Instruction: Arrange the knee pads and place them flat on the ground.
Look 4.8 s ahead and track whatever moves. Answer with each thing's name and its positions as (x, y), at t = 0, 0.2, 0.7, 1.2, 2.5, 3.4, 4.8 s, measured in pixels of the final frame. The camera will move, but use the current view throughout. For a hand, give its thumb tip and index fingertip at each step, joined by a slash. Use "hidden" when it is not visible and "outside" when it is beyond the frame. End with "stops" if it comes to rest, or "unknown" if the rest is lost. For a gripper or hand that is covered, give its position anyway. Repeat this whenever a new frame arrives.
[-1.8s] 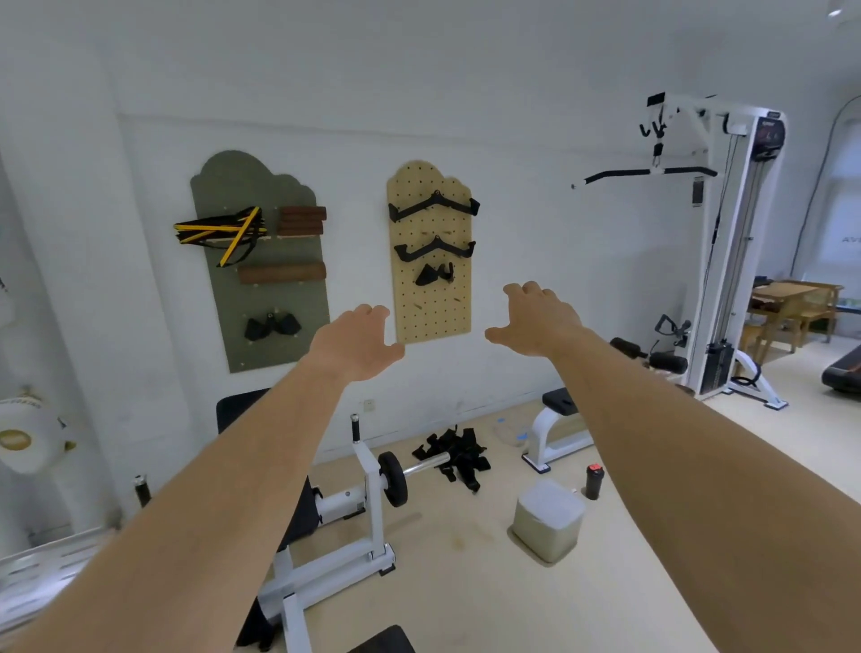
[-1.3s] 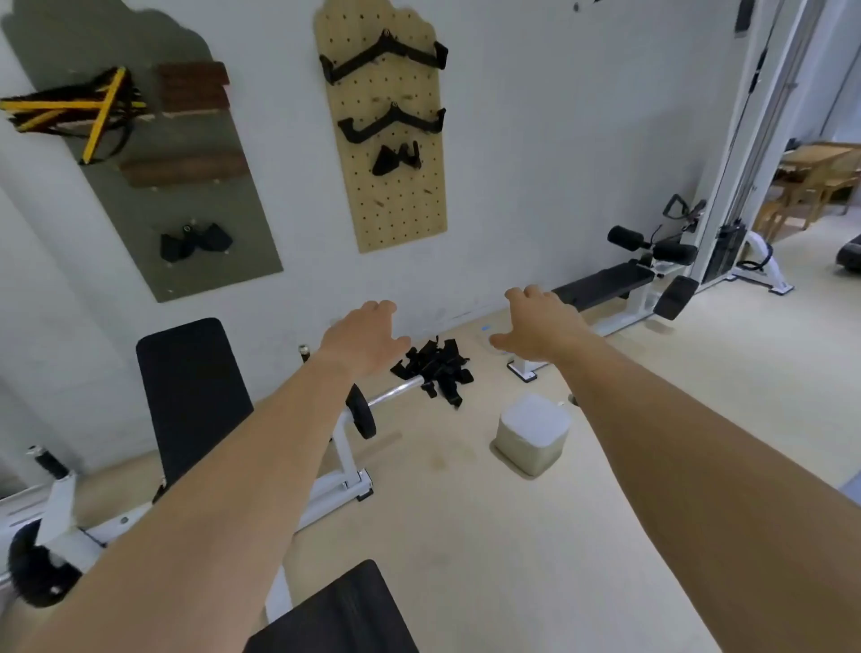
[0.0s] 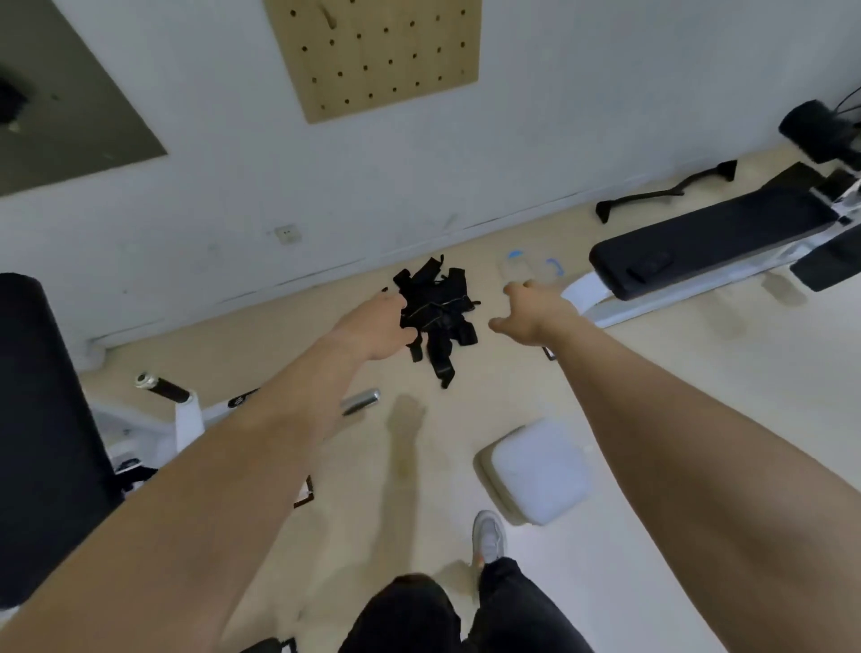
black wrap with yellow XUEYING lettering: (441, 361) (441, 361) (441, 361) (441, 361) (442, 363) (444, 335) (435, 314)
left hand: (410, 328)/(402, 309) (408, 279)/(400, 262) (371, 206)/(363, 203) (385, 206)/(377, 209) (438, 369)/(431, 371) (441, 333)/(443, 332) (427, 290)/(426, 290)
right hand: (493, 320)/(512, 293) (482, 271)/(497, 251) (422, 199)/(434, 190) (414, 189)/(417, 184) (459, 353)/(455, 344) (459, 316)/(445, 314) (459, 336)/(454, 338)

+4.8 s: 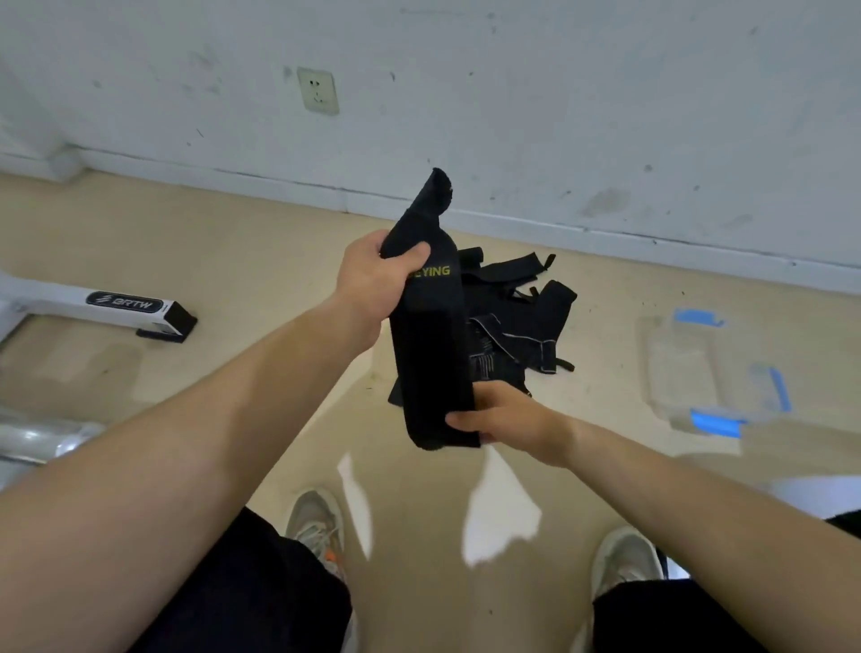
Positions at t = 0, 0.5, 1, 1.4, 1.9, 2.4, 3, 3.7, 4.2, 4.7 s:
black wrap with yellow XUEYING lettering: (433, 330) (458, 453) (448, 462) (451, 461) (459, 453) (452, 476) (453, 467) (443, 456) (439, 435) (443, 451)
black wrap with white AICYO lettering: (507, 409) (507, 409) (506, 409) (505, 406) (513, 405) (511, 448) (512, 466) stops
black wrap with yellow diamond logo: hidden hidden hidden hidden hidden (463, 386) (463, 386) (478, 399) (467, 388) (482, 386)
left hand: (427, 248)/(425, 248) (453, 384)/(453, 382) (438, 411)/(440, 408) (447, 408)/(446, 406) (459, 402)/(472, 410) (425, 425)/(426, 439) (455, 412)/(453, 412) (430, 409)/(442, 413) (411, 387)/(429, 384) (405, 404)/(419, 398)
right hand: (452, 420)/(443, 414) (516, 449)/(516, 438) (517, 415)/(535, 406) (520, 406)/(525, 407) (535, 406)/(541, 404) (528, 468)/(537, 462) (490, 445)/(487, 415) (491, 407)/(476, 410) (472, 397)/(454, 409) (509, 384)/(495, 391)

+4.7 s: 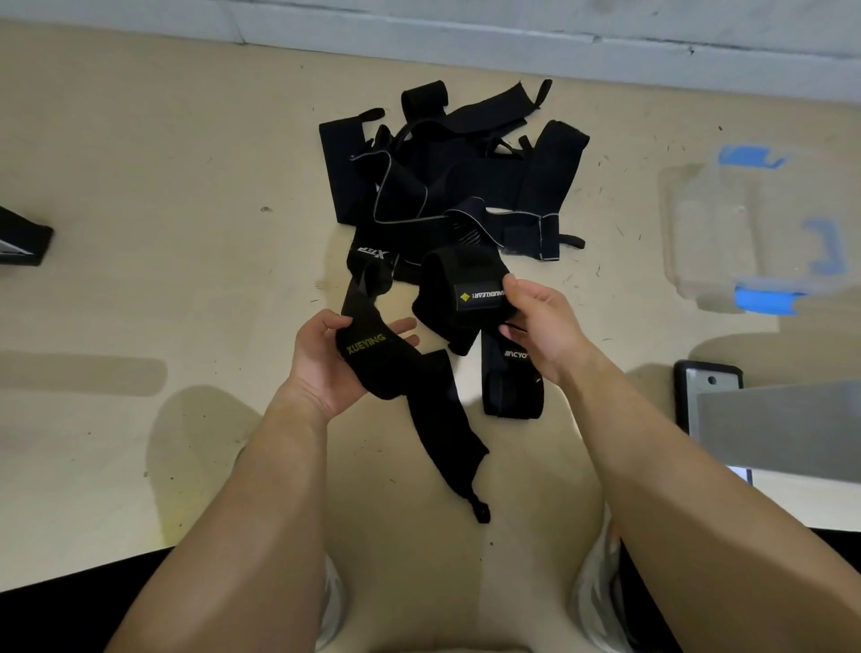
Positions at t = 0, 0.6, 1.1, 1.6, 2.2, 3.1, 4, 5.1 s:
black wrap with yellow XUEYING lettering: (417, 381) (426, 392) (426, 390) (391, 336) (395, 334) (388, 345) (441, 357) (450, 390)
black wrap with yellow XUEYING lettering: hidden hidden hidden hidden hidden (443, 225) (499, 298) (525, 345)
black wrap with yellow diamond logo: (467, 289) (497, 408) (490, 396) hidden hidden hidden hidden hidden
black strap with white edging: (521, 232) (521, 232) (521, 232) (521, 232) (512, 232) (584, 300) stops
black strap with white edging: (404, 219) (404, 219) (404, 219) (404, 219) (389, 209) (377, 264) stops
left hand: (355, 325)/(377, 311) (406, 329)/(409, 346) (440, 329)/(438, 344) (370, 258)/(383, 270) (386, 254)/(384, 266) (361, 273)/(373, 285) (440, 277)/(459, 289) (447, 297)/(462, 304)
right hand: (503, 280)/(484, 292) (507, 397)/(506, 367) (456, 265)/(452, 245) (430, 241)/(454, 256) (519, 233)/(525, 221) (430, 276)/(431, 254) (495, 384)/(464, 371) (549, 351)/(536, 337)

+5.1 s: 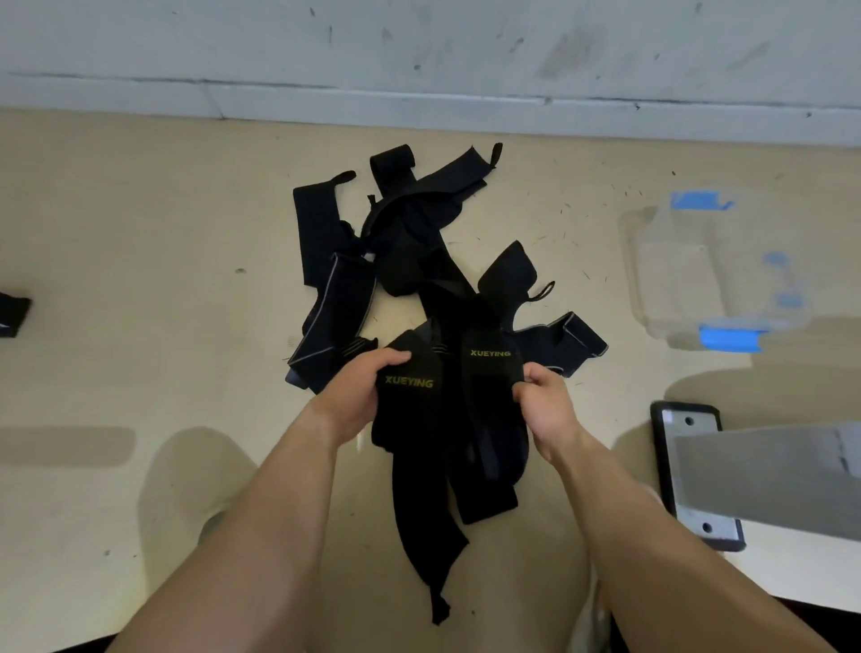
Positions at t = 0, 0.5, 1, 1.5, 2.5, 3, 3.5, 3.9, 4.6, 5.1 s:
black wrap with yellow XUEYING lettering: (414, 451) (424, 455) (414, 417) (328, 211) (347, 191) (328, 239) (358, 149) (392, 164) (408, 188) (369, 149)
black wrap with yellow XUEYING lettering: (492, 397) (481, 398) (485, 370) (538, 264) (488, 203) (532, 200) (493, 207) (508, 249) (514, 260) (477, 267)
left hand: (407, 356)/(424, 361) (447, 368)/(455, 369) (425, 316)/(437, 319) (339, 64)/(368, 93) (345, 75)/(380, 103) (326, 139)/(344, 153) (389, 69)/(414, 57) (359, 22)/(425, 89) outside/(329, 13) outside
right hand: (517, 403)/(503, 389) (496, 385)/(471, 380) (477, 291)/(478, 286) (542, 130)/(521, 113) (464, 55)/(450, 82) outside outside (478, 69)/(451, 72) (478, 104)/(467, 109) (471, 51)/(448, 56)

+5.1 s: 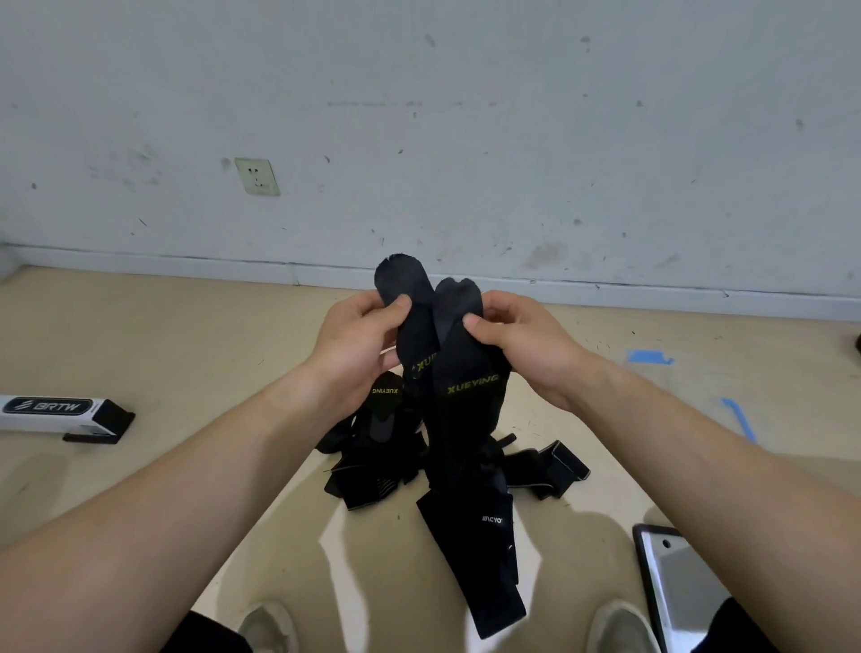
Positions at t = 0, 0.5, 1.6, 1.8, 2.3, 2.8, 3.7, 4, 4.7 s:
black wrap with yellow XUEYING lettering: (420, 357) (413, 328) hidden hidden (343, 375) (318, 489) (265, 520) (269, 506) (221, 517)
black wrap with yellow XUEYING lettering: (468, 411) (453, 401) (448, 374) (431, 370) (353, 374) (325, 487) (268, 513) (271, 493) (224, 510)
left hand: (408, 300)/(422, 302) (436, 314)/(442, 313) (402, 277)/(418, 282) (407, 291)/(420, 292) (302, 275)/(310, 271) (278, 383)/(273, 379) (248, 476)/(241, 467) (300, 534)/(270, 501) (223, 550)/(177, 548)
right hand: (464, 320)/(455, 322) (452, 330)/(450, 316) (443, 313)/(424, 318) (428, 305)/(414, 321) (344, 411)/(336, 411) (318, 549)/(319, 551) (268, 556)/(278, 544) (292, 587)/(300, 570) (242, 605)/(224, 590)

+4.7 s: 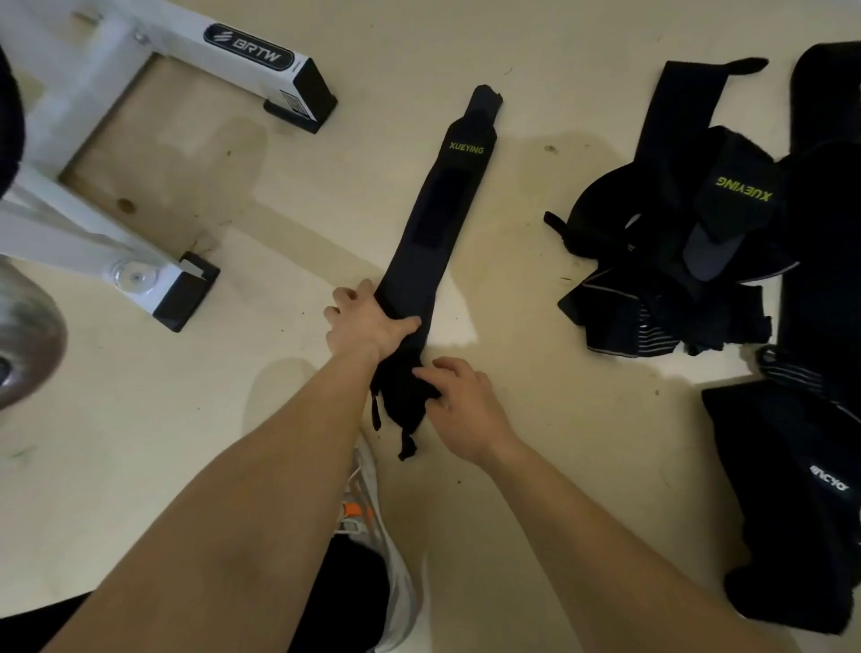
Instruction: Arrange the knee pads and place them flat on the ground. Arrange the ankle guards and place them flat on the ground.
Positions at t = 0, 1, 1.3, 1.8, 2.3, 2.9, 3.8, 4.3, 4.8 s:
black wrap with yellow XUEYING lettering: (417, 276) (421, 261) (419, 222) (401, 237) stops
black wrap with yellow XUEYING lettering: (422, 269) (400, 242) (401, 185) hidden hidden hidden hidden hidden hidden
black wrap with yellow XUEYING lettering: (736, 199) (736, 199) (736, 199) (736, 199) (754, 195) outside hidden hidden hidden
black strap with white edging: (646, 316) (646, 316) (646, 316) (646, 316) (646, 316) (646, 316) (758, 367) (744, 384) (753, 382)
left hand: (418, 319)/(368, 290) (405, 313)/(384, 305) (397, 280)/(373, 269) (595, 265)/(578, 248) (734, 229)/(715, 199) outside unknown
right hand: (434, 396)/(415, 367) (408, 410)/(401, 358) (419, 387)/(414, 349) (650, 341)/(653, 302) (748, 284)/(756, 235) outside unknown

